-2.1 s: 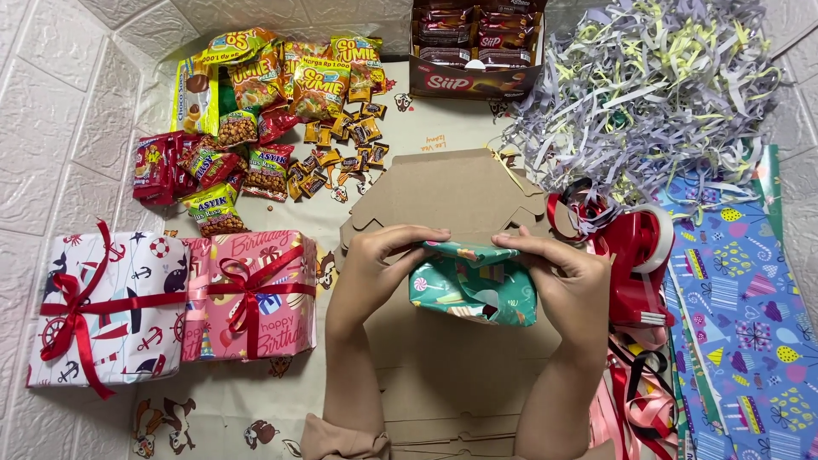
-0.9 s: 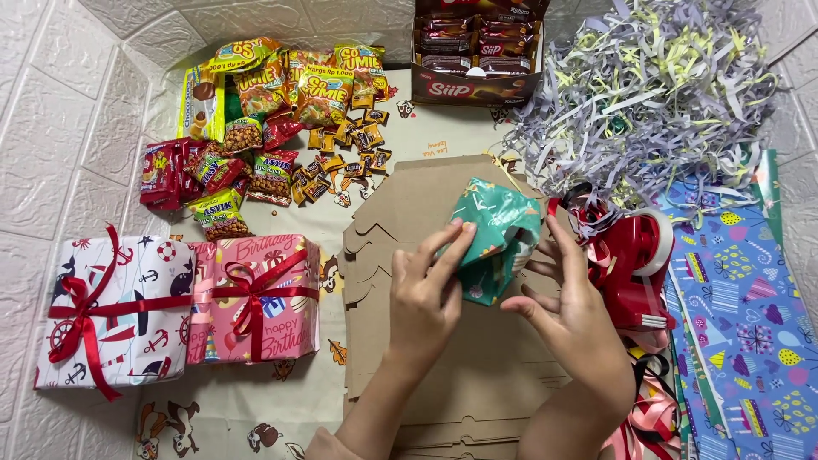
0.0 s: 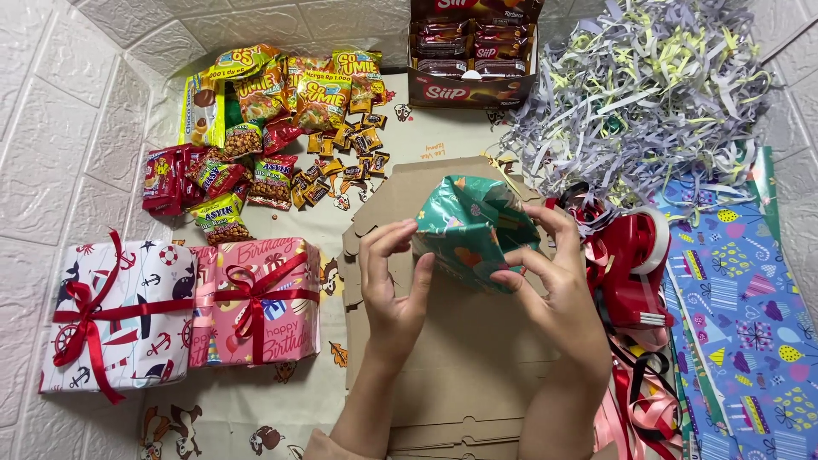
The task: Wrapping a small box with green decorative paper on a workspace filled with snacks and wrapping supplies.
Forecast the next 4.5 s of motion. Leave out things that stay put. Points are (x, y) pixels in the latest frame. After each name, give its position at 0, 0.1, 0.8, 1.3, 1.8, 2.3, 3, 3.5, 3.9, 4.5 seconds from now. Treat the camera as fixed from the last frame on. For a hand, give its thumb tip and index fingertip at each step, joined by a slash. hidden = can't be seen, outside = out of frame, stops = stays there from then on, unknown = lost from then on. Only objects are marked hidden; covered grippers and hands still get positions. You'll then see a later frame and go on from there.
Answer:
small box in green wrapping paper: (474, 233) (471, 239) (462, 253) (461, 252) (464, 251) (460, 252) (458, 258) (463, 275) (465, 267) (461, 261)
left hand: (426, 255)/(412, 229) (434, 265)/(423, 236) (466, 282)/(467, 277) (461, 281)/(438, 254) (472, 286)/(467, 267) (462, 277)/(459, 271) (455, 273)/(453, 280) (409, 255)/(421, 254) (457, 272)/(429, 215) (438, 255)/(417, 211)
right hand: (497, 273)/(500, 269) (502, 275)/(505, 277) (486, 277)/(493, 258) (475, 291)/(473, 262) (474, 289)/(471, 270) (473, 283)/(472, 265) (470, 279)/(474, 270) (473, 262)/(488, 268) (482, 248)/(500, 259) (513, 241)/(520, 231)

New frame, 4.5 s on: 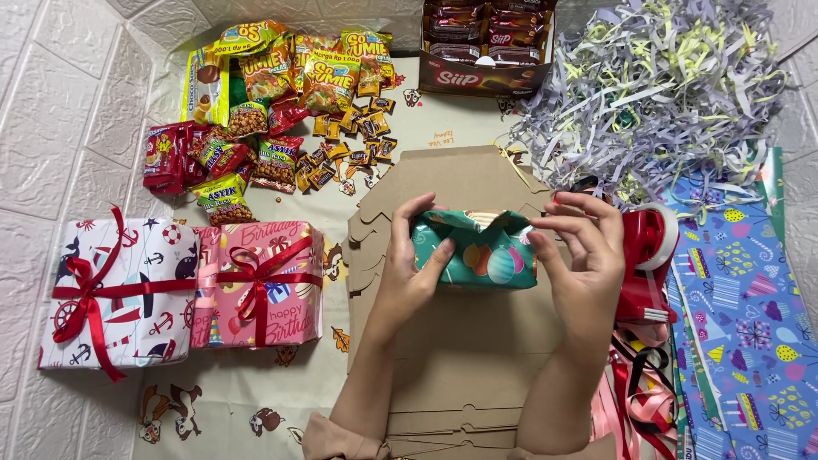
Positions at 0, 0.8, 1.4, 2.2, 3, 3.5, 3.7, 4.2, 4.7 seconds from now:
left hand: (451, 243)/(431, 197) (457, 247)/(457, 228) (461, 245)/(459, 221) (459, 246)/(456, 231) (456, 237)/(434, 211) (474, 246)/(443, 234) (479, 265)/(464, 247) (488, 282)/(479, 273) (481, 280)/(486, 256)
right hand: (528, 232)/(536, 221) (510, 240)/(502, 239) (481, 243)/(480, 241) (473, 251)/(460, 252) (507, 246)/(521, 232) (500, 256)/(510, 228) (507, 263)/(519, 235) (491, 284)/(489, 246) (501, 282)/(518, 268)

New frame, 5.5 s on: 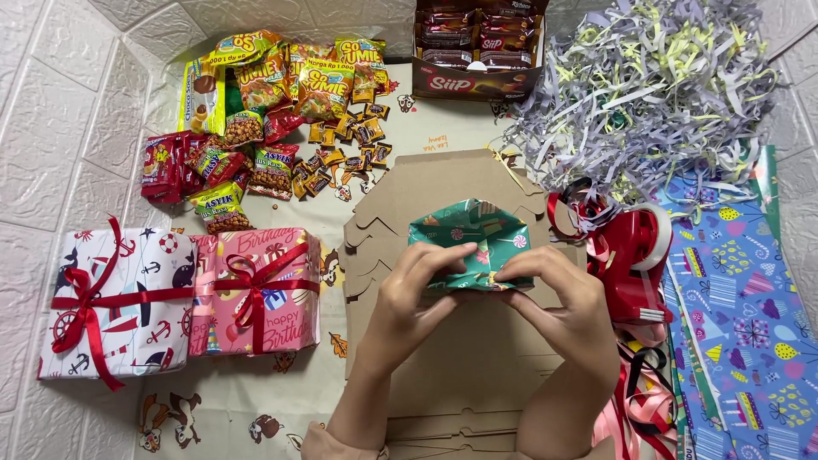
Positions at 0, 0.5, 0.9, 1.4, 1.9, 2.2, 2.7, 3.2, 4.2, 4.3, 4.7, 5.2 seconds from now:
left hand: (469, 288)/(470, 252) (463, 280)/(471, 278) (459, 272)/(467, 273) (468, 281)/(474, 277) (476, 289)/(481, 286) (474, 284)/(480, 281) (475, 291)/(475, 291) (385, 240)/(396, 219) (427, 236)/(415, 207) (421, 239)/(413, 221) (486, 317)/(473, 287) (471, 293)/(475, 290)
right hand: (499, 285)/(500, 277) (500, 288)/(502, 271) (516, 285)/(519, 278) (514, 285)/(520, 265) (494, 279)/(496, 286) (491, 291)/(494, 280) (490, 295)/(491, 290) (565, 251)/(550, 232) (514, 237)/(542, 184) (534, 243)/(561, 195) (502, 298)/(507, 288) (499, 299)/(501, 280)

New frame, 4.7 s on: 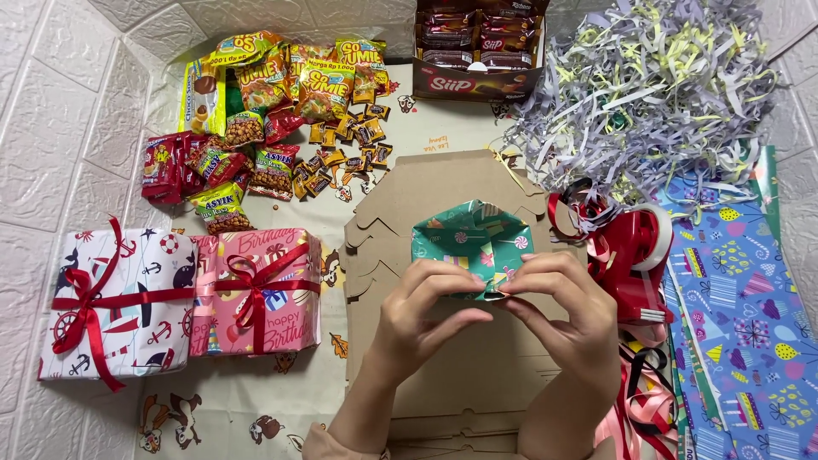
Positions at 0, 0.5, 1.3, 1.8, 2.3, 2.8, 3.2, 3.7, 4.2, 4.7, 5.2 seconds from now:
left hand: (488, 317)/(475, 287) (472, 293)/(477, 290) (479, 298)/(488, 295) (477, 297)/(481, 289) (479, 295)/(481, 289) (478, 294)/(477, 286) (479, 295)/(480, 287) (477, 291)/(473, 281) (477, 284)/(476, 276) (465, 284)/(471, 268) (478, 279)/(480, 277)
right hand: (503, 298)/(509, 288) (500, 299)/(502, 280) (499, 291)/(498, 295) (487, 304)/(503, 286) (502, 279)/(497, 293) (483, 299)/(499, 281) (496, 281)/(493, 292) (499, 282)/(491, 285) (503, 285)/(498, 272) (506, 278)/(505, 257) (498, 269)/(507, 251)

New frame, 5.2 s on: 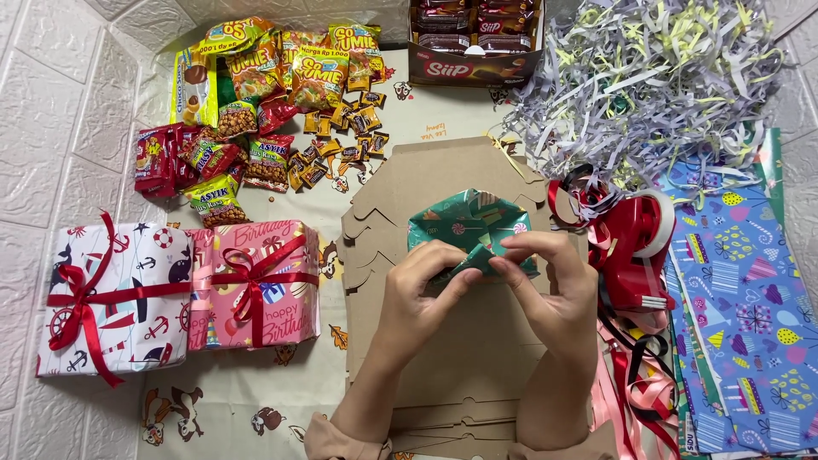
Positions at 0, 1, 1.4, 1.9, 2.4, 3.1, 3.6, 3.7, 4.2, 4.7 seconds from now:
small box in green wrapping paper: (470, 238) (472, 237) (473, 237) (475, 238) (476, 239) (480, 247) (482, 251) (483, 256) stops
left hand: (476, 269)/(477, 268) (474, 274)/(474, 267) (478, 269)/(474, 258) (481, 267)/(480, 255) (478, 264)/(477, 262) (473, 254)/(474, 249) (470, 250)/(449, 204) (469, 252)/(452, 208) (456, 243)/(448, 219) (458, 253)/(467, 232)
right hand: (496, 259)/(505, 241) (482, 279)/(479, 255) (483, 274)/(482, 262) (488, 270)/(488, 254) (484, 274)/(487, 251) (491, 250)/(503, 248) (498, 239)/(509, 242) (497, 238)/(511, 243) (496, 234)/(524, 231) (510, 234)/(505, 220)

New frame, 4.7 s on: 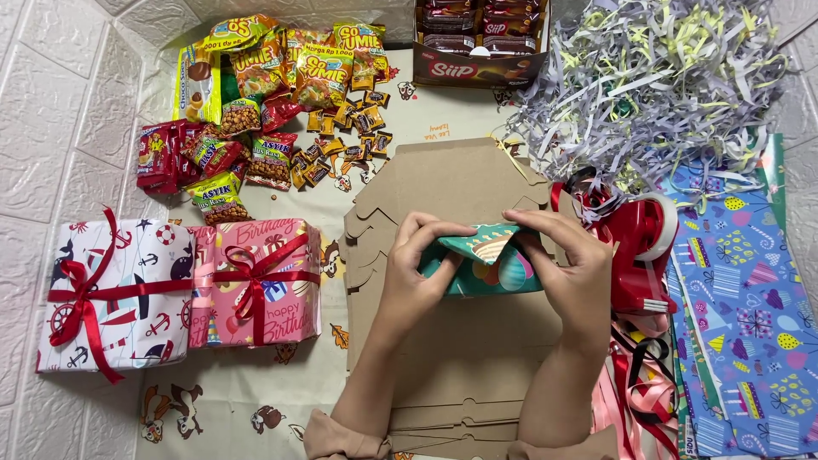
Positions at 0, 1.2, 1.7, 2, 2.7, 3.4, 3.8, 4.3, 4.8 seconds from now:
left hand: (461, 254)/(471, 232) (439, 247)/(460, 231) (449, 245)/(466, 232) (453, 246)/(471, 235) (459, 261)/(477, 256) (452, 258)/(478, 228) (457, 263)/(476, 261) (446, 262)/(466, 241) (449, 267)/(459, 265)
right hand: (514, 235)/(510, 221) (499, 234)/(525, 223) (494, 235)/(501, 239) (502, 236)/(505, 243) (512, 240)/(491, 233) (518, 228)/(498, 244) (522, 232)/(498, 247) (535, 244)/(501, 250) (531, 251)/(503, 263)

